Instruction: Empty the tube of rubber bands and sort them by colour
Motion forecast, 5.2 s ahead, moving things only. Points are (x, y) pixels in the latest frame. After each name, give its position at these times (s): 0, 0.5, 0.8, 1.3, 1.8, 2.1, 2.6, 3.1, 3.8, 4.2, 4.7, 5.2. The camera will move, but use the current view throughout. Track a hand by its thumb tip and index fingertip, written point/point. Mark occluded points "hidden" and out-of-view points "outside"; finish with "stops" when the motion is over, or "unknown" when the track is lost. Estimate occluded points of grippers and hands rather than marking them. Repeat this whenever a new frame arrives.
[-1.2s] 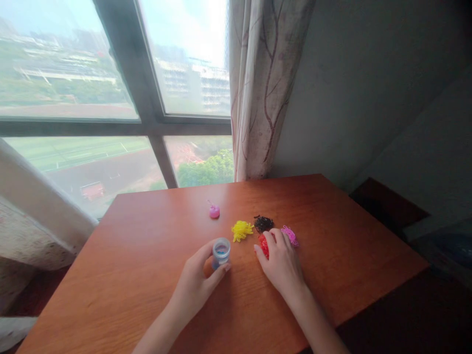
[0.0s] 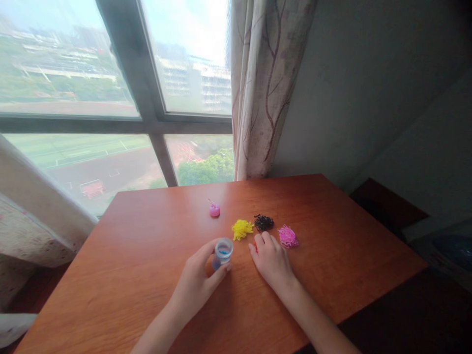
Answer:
clear plastic tube: (223, 255) (223, 255) (224, 256) (226, 257) (225, 257) (227, 258) (243, 256) (242, 259) (242, 261) (240, 259) stops
bunch of red rubber bands: (257, 248) (267, 247) (274, 246) (261, 250) (275, 247) (274, 248) (264, 223) (262, 225) (257, 224) stops
left hand: (227, 262)/(228, 247) (228, 263)/(229, 247) (229, 264)/(231, 248) (230, 266)/(232, 249) (230, 265)/(232, 249) (232, 266)/(234, 250) (243, 266)/(249, 251) (241, 270)/(247, 254) (241, 273)/(245, 258) (237, 270)/(241, 255) (237, 267)/(239, 258) (238, 265)/(238, 262)
right hand: (254, 245)/(256, 246) (257, 240)/(258, 246) (268, 228)/(263, 235) (259, 247)/(262, 250) (269, 243)/(268, 248) (264, 237)/(268, 242) (264, 209)/(263, 214) (263, 216)/(264, 221) (258, 211)/(256, 218) (257, 208)/(256, 215) (260, 209)/(254, 224) (265, 212)/(254, 227)

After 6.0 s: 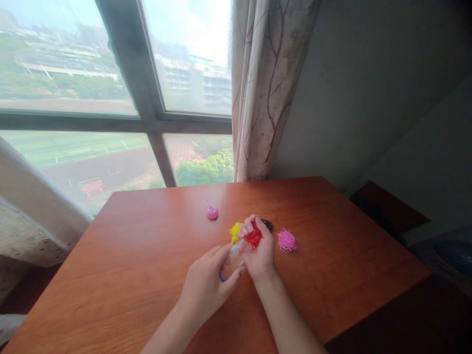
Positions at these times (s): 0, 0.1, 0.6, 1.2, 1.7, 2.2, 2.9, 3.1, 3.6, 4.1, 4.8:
clear plastic tube: (233, 261) (233, 261) (233, 261) (231, 264) (229, 263) (229, 262) (229, 263) (229, 263) (233, 270) (232, 267) (229, 262)
bunch of red rubber bands: (253, 236) (254, 236) (252, 239) (250, 244) (247, 248) (250, 245) (250, 248) (250, 245) (250, 247) (247, 251) (245, 249)
left hand: (237, 268)/(237, 260) (237, 269)/(237, 260) (236, 270)/(237, 259) (234, 273)/(236, 263) (237, 268)/(239, 259) (238, 269)/(241, 253) (236, 270)/(240, 257) (235, 272)/(240, 256) (235, 281)/(236, 276) (240, 277)/(240, 271) (239, 267)/(238, 266)
right hand: (256, 218)/(254, 224) (255, 220)/(254, 223) (253, 223)/(253, 221) (246, 233)/(247, 226) (242, 240)/(247, 229) (247, 233)/(249, 228) (244, 237)/(246, 231) (247, 226)/(244, 228) (246, 221)/(239, 228) (247, 219)/(242, 225) (246, 239)/(249, 222)

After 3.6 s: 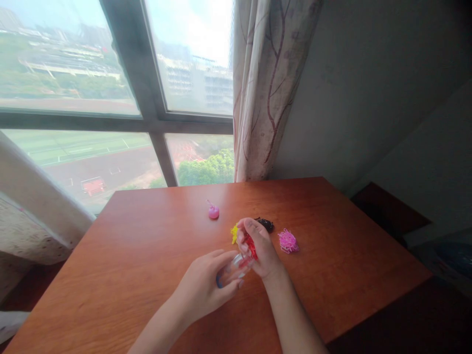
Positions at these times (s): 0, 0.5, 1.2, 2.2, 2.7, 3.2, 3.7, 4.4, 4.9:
clear plastic tube: (233, 269) (233, 266) (230, 261) (233, 265) (231, 263) (229, 260) (233, 263) (230, 261) (228, 259)
bunch of red rubber bands: (250, 247) (247, 250) (246, 249) (254, 242) (247, 248) (240, 251) (249, 247) (243, 250) (235, 254)
left hand: (235, 281)/(237, 276) (240, 277)/(241, 271) (240, 266)/(238, 265) (238, 278)/(242, 264) (237, 273)/(241, 263) (236, 269)/(239, 260) (238, 274)/(241, 265) (236, 271)/(239, 257) (233, 267)/(237, 248)
right hand: (247, 221)/(239, 227) (247, 219)/(243, 225) (246, 239)/(249, 221) (259, 219)/(258, 221) (249, 224)/(248, 221) (243, 236)/(246, 228) (258, 217)/(252, 220) (247, 228)/(237, 227) (243, 243)/(242, 214)

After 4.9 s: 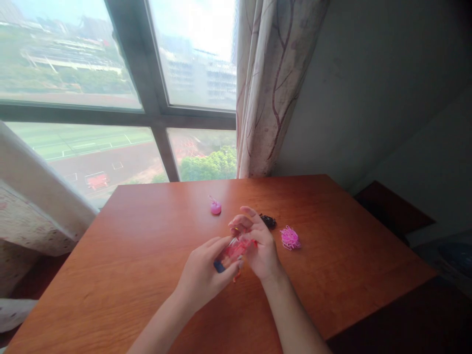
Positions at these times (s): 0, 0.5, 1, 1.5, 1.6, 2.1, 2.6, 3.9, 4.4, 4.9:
clear plastic tube: (230, 255) (233, 256) (231, 255) (219, 235) (219, 236) (223, 242) (228, 252) (231, 249) stops
bunch of red rubber bands: (237, 250) (233, 258) (229, 258) (218, 240) (218, 241) (219, 246) (224, 254) (228, 254) stops
few loose red rubber bands: (236, 276) (236, 276) (236, 276) (236, 276) (236, 276) (248, 251) (241, 244) hidden hidden hidden
left hand: (235, 262)/(238, 244) (234, 266)/(241, 246) (232, 262)/(241, 242) (227, 245)/(224, 228) (228, 246)/(225, 229) (231, 250)/(232, 231) (233, 259)/(241, 241) (240, 257)/(241, 243) stops
right hand: (245, 239)/(244, 210) (252, 223)/(246, 215) (250, 223)/(226, 219) (242, 259)/(233, 261) (243, 272)/(233, 275) (252, 251)/(248, 255) (248, 245)/(242, 247) (277, 232)/(286, 221) (279, 231)/(281, 235) (279, 228)/(282, 239)

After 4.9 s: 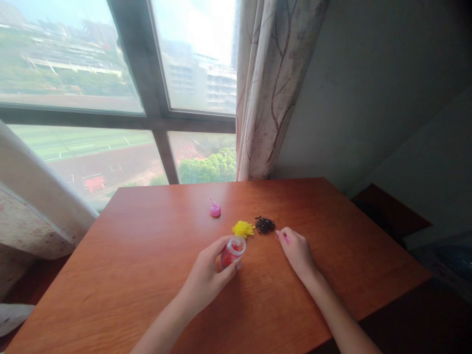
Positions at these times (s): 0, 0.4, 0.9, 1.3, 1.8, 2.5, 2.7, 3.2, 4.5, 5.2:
clear plastic tube: (232, 252) (232, 253) (232, 253) (234, 252) (235, 259) (233, 256) (233, 255) (234, 258) (235, 265) (232, 261)
bunch of red rubber bands: (229, 258) (228, 258) (228, 258) (229, 257) (229, 263) (226, 260) (225, 260) (228, 263) (227, 271) (226, 267)
bunch of pink rubber bands: (285, 237) (289, 239) (299, 245) (299, 256) (284, 244) (257, 230) (258, 231) (258, 232) (253, 233) (253, 235)
left hand: (240, 260)/(243, 245) (240, 262)/(242, 246) (240, 261)/(243, 247) (241, 261)/(243, 246) (239, 267)/(245, 251) (232, 265)/(241, 247) (232, 264)/(241, 247) (235, 267)/(243, 249) (234, 275)/(235, 272) (238, 268)/(239, 260)
right hand: (278, 230)/(281, 241) (280, 234)/(282, 241) (291, 242)/(293, 251) (294, 252)/(295, 259) (277, 227)/(278, 234) (258, 217)/(256, 220) (256, 217)/(256, 221) (255, 216)/(253, 217) (256, 212)/(252, 229) (257, 215)/(255, 226)

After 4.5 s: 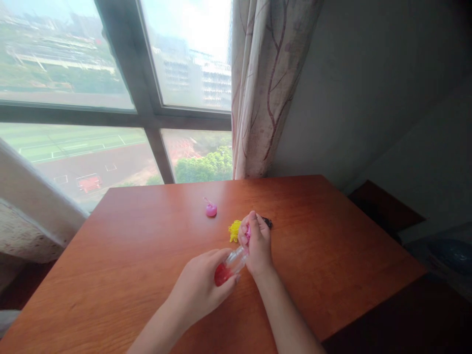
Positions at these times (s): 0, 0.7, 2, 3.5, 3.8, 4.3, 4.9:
bunch of pink rubber bands: (249, 234) (249, 236) (240, 252) (241, 251) (244, 249) (245, 245) (240, 253)
left hand: (231, 277)/(231, 273) (234, 269)/(236, 261) stops
right hand: (253, 212)/(248, 229) (253, 215)/(251, 226) (239, 239)/(244, 224) (240, 238)/(243, 217) (243, 234)/(243, 220) (246, 223)/(245, 213) (240, 241)/(241, 221)

